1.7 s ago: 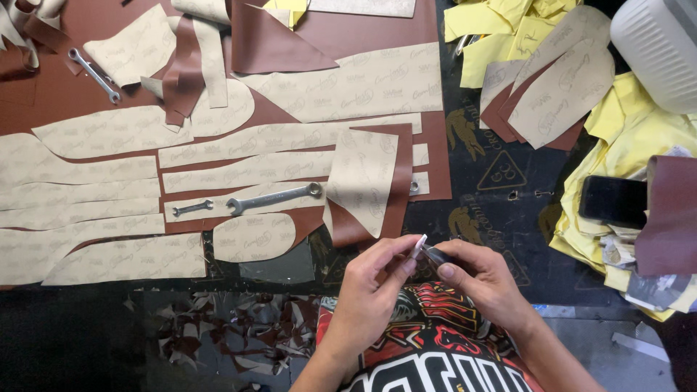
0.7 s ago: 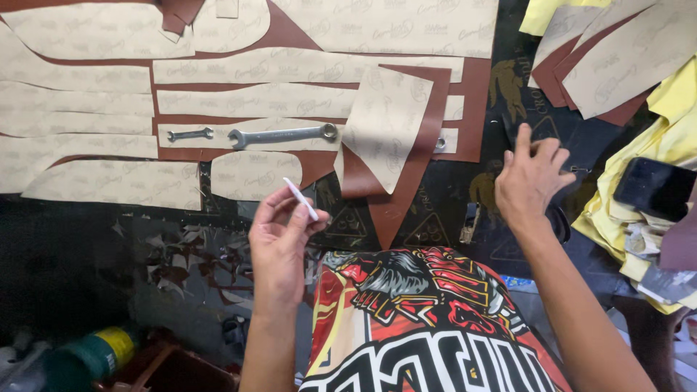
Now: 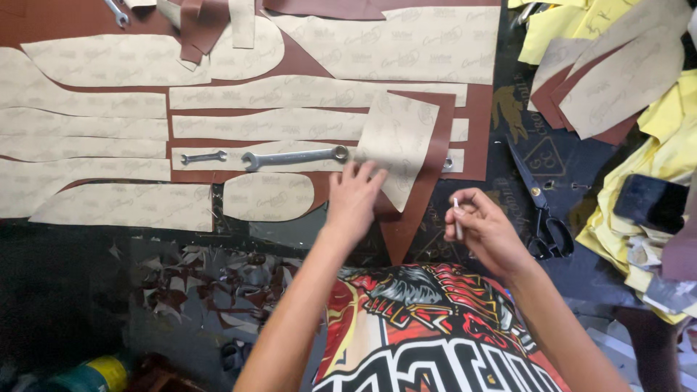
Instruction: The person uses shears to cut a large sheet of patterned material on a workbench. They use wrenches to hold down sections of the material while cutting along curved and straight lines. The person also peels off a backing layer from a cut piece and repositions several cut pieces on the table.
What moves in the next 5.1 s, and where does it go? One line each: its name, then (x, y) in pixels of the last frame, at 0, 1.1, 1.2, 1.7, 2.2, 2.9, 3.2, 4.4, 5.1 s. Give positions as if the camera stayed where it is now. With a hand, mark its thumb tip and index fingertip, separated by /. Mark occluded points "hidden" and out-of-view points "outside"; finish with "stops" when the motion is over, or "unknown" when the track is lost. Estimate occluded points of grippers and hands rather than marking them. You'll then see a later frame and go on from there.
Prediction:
white marking pen: (457, 219) (445, 150) (444, 145) (477, 160) (430, 227) (402, 222) (398, 222) (441, 214) (439, 203)
pointed beige leather piece: (396, 144) (401, 134) (409, 143) (420, 161) (397, 177) (388, 172) (385, 168) (376, 198) outside
pointed brown leather piece: (419, 191) (419, 191) (419, 191) hidden hidden (369, 236) (362, 215) (379, 150) (379, 150)
left hand: (362, 202)/(382, 172) (386, 166)/(372, 129) (396, 172)/(384, 137) (388, 261)/(390, 236) (372, 234)/(369, 237) (374, 235)/(374, 223) (365, 217)/(368, 212) (376, 190)/(368, 153) (269, 25)/outside
right hand: (459, 208)/(454, 204) (412, 138)/(438, 110) (420, 149)/(438, 130) (463, 154)/(475, 141) (413, 230)/(412, 210) (385, 225)/(384, 233) (377, 228)/(373, 221) (420, 214)/(418, 205) (416, 196)/(414, 190)

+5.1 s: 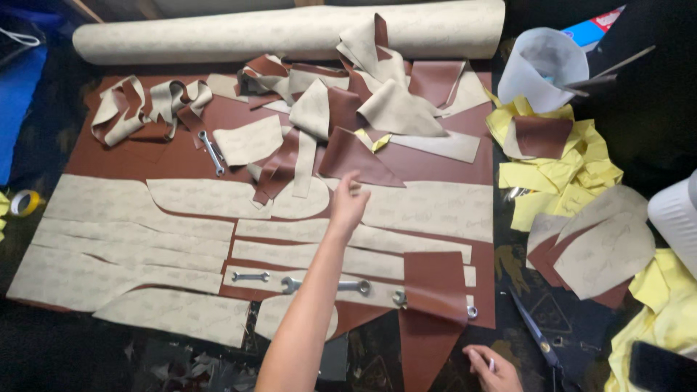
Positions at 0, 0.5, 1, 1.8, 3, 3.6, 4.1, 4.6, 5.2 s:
white marking pen: (491, 365) hidden hidden (457, 347) (538, 239) outside outside outside outside
large brown leather offcut with beige back: (323, 109) (302, 141) (294, 154) (369, 303) (413, 172) (402, 212) (402, 212) (402, 212) hidden
oval beige leather piece: (285, 319) (285, 319) (285, 319) (285, 319) (285, 319) (285, 319) (285, 319) (324, 353) (403, 377)
left hand: (366, 188)/(355, 169) (312, 161)/(283, 143) (267, 166)/(257, 148) (281, 280)/(299, 252) (308, 148)/(285, 135) (403, 237)/(406, 233) (303, 306)/(302, 295) (309, 362)/(305, 332) (394, 390)/(378, 353)

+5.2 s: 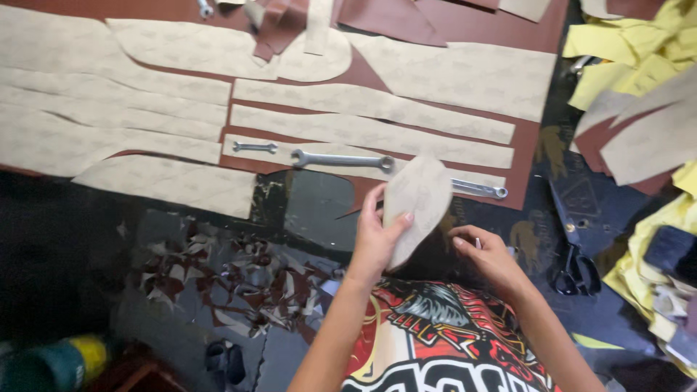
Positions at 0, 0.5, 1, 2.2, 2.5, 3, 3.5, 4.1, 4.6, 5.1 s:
white marking pen: (478, 243) (480, 250) (477, 244) (400, 240) (381, 228) (384, 220) (417, 206) (458, 189) (450, 200) (526, 207)
oval beige leather piece: (416, 207) (424, 210) (430, 213) (349, 183) (345, 179) (346, 176) (346, 181) (381, 172) (407, 215) (647, 92)
oval brown leather piece: (425, 242) hidden hidden (404, 198) (400, 191) (399, 189) (395, 202) (408, 204) (386, 189) hidden
left hand: (410, 218)/(389, 187) (415, 254)/(408, 234) (420, 255)/(414, 248) (385, 249)/(397, 204) (382, 247)/(392, 199) (379, 247)/(391, 196) (381, 243)/(380, 192) (383, 201)/(374, 201) (398, 215)/(376, 195) (646, 80)/(646, 49)
right hand: (456, 243)/(449, 238) (463, 254)/(463, 251) (469, 248)/(464, 245) (405, 245)/(402, 235) (387, 237)/(383, 229) (389, 232)/(381, 224) (422, 208)/(418, 199) (432, 202)/(446, 194) (433, 209)/(440, 200) (512, 208)/(513, 204)

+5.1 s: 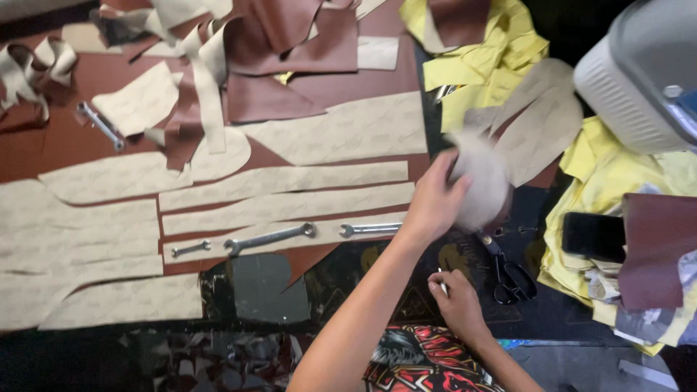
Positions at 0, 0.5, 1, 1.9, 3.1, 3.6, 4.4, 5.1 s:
white marking pen: (443, 283) (414, 292) hidden hidden (202, 297) (199, 306) (204, 290) (209, 275)
oval beige leather piece: (479, 183) (509, 116) stops
long beige leather piece with curved tip: (129, 303) (129, 303) (129, 303) (169, 323) (144, 233) stops
long brown leather piece with curved tip: hidden hidden hidden (93, 318) (40, 346) (54, 339) (53, 340) (53, 334)
left hand: (463, 184)/(456, 159) (379, 311)/(380, 299) (239, 333)/(237, 326) (144, 336)/(120, 330) (210, 310)/(176, 294) (220, 308)/(182, 287) (220, 310)/(181, 287) (217, 312)/(175, 288)
right hand: (431, 287)/(432, 282) (415, 301)/(406, 280) (299, 276)/(301, 270) (242, 295)/(243, 284) (214, 298)/(205, 294) (208, 303)/(199, 305) (215, 285)/(203, 290) (220, 280)/(213, 276)

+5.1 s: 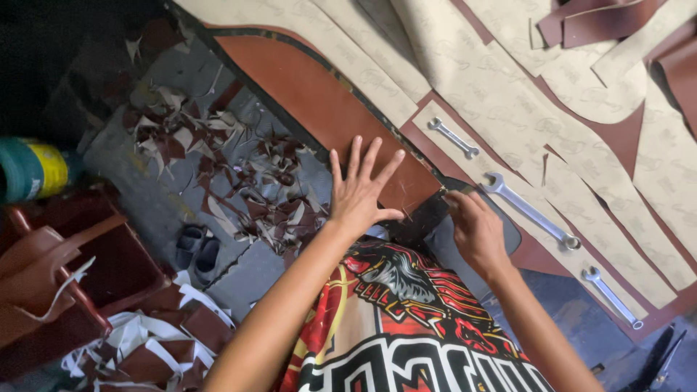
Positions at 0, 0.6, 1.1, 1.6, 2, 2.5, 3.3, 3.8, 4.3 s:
white marking pen: (444, 191) (511, 178) (571, 167) (528, 207) (489, 242) (434, 292) (481, 299) hidden hidden
long beige leather piece with curved tip: (452, 54) (452, 54) (474, 83) (353, 167) (352, 185) (446, 272) (611, 183) outside outside
long brown leather piece with curved tip: (332, 120) (384, 146) (384, 146) (384, 146) (386, 181) hidden hidden hidden hidden
triangular brown leather scrap: (681, 71) (681, 71) (681, 71) (681, 71) (681, 71) (681, 71) (681, 71) (681, 71) outside
narrow beige leather strip: (637, 46) (637, 46) (637, 46) (637, 46) (637, 46) (637, 46) (637, 46) outside outside
crumpled brown leather strips: (594, 20) (594, 20) (594, 20) (594, 20) (594, 20) (594, 20) (594, 20) outside outside
left hand: (401, 219)/(399, 151) (371, 89)/(372, 42) (380, 30)/(397, 2) (277, 109)/(284, 72) (327, 162)/(346, 147) (449, 290)/(515, 271) (649, 193)/(671, 172) (668, 59)/outside outside
right hand: (451, 212)/(448, 198) (517, 151)/(532, 135) (548, 158)/(576, 146) (432, 241)/(460, 214) (420, 238)/(433, 222) (410, 275)/(430, 244) (481, 280)/(483, 274) (526, 239)/(542, 231) outside

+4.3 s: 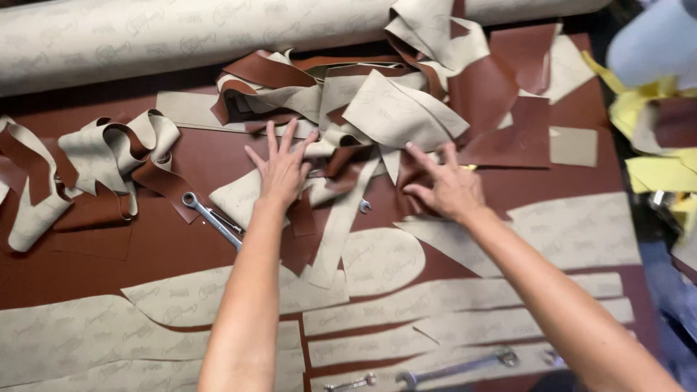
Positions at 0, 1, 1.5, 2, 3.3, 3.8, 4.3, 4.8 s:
white marking pen: hidden hidden (406, 235) (454, 319) (484, 313) (487, 315) stops
triangular brown leather scrap: (427, 180) (489, 187) stops
folded beige leather scrap: (242, 196) (280, 167) (282, 185) stops
narrow beige leather strip: (340, 229) (369, 222) (376, 211) stops
crumpled brown leather strips: (316, 180) (335, 184) (346, 194) stops
half-oval beige leather piece: (382, 261) (382, 261) (382, 261) (417, 298) (423, 291) (426, 293) stops
long notched beige leather piece: (207, 296) (207, 296) (207, 296) (274, 307) (254, 304) (255, 306) (259, 300) (263, 301)
left hand: (308, 169)/(316, 134) (291, 210)/(286, 178) (267, 288)/(249, 265) (243, 342)/(204, 327) (410, 322)/(398, 284) (407, 320)/(396, 284) (369, 319)/(344, 286) (357, 323)/(330, 293)
right hand: (412, 189)/(408, 143) (364, 214)/(354, 181) (387, 244)/(385, 206) (436, 309)/(438, 289) (464, 312)/(466, 285) (466, 310)/(468, 284) (460, 317)/(468, 282) (461, 321)/(470, 284)

